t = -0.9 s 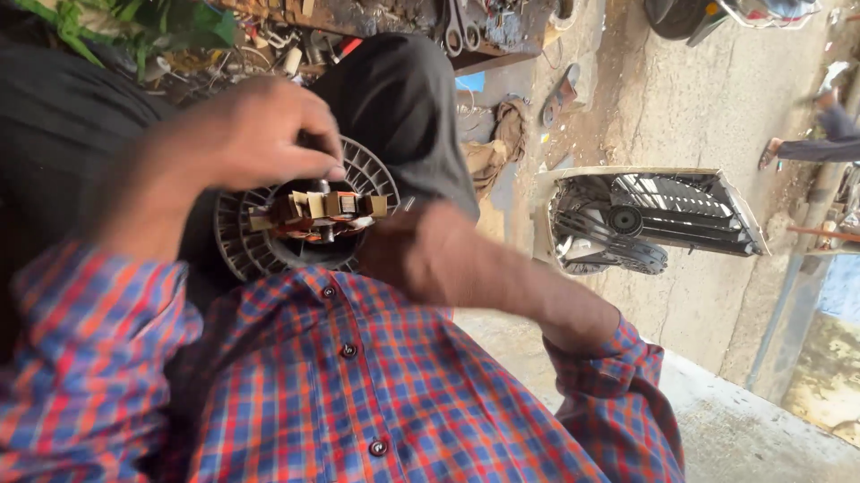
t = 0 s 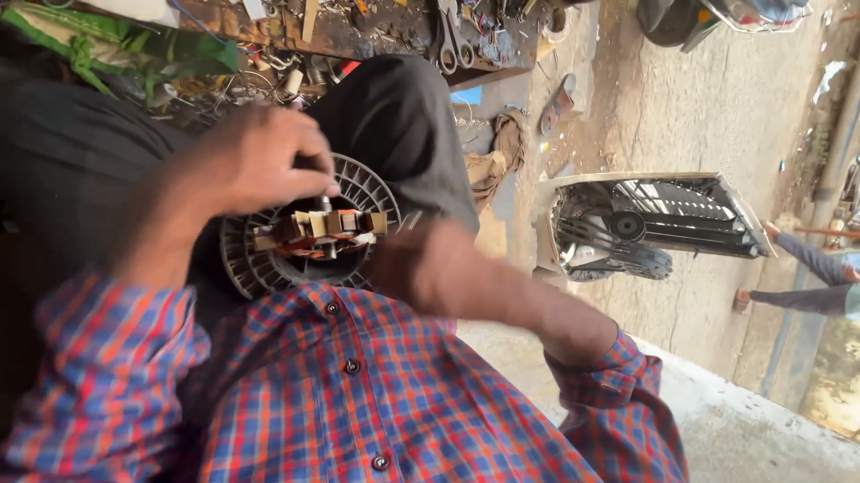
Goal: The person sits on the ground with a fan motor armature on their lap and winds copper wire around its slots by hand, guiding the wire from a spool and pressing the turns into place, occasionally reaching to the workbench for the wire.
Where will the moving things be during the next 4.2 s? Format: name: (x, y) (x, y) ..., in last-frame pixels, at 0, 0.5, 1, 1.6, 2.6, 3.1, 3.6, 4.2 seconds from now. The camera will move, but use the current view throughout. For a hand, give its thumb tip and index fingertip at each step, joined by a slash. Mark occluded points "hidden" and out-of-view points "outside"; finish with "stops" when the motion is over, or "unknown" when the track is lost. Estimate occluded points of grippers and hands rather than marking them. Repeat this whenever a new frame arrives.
thin copper wire: (376, 241) (342, 187) (365, 260) (394, 157) (334, 176) (336, 151) (317, 219) (343, 159)
left hand: (345, 188)/(334, 172) (324, 269)/(316, 257) (352, 271)/(357, 260) (364, 187)/(338, 174) (311, 253)/(310, 238) (314, 211)/(311, 171) (308, 225)/(298, 213) (299, 239)/(278, 228)
right hand: (387, 292)/(375, 284) (348, 170)/(343, 153) (374, 276)/(373, 259) (398, 110)/(411, 106) (322, 145)/(330, 131) (315, 112)/(325, 108) (334, 233)/(307, 220) (355, 115)/(352, 102)

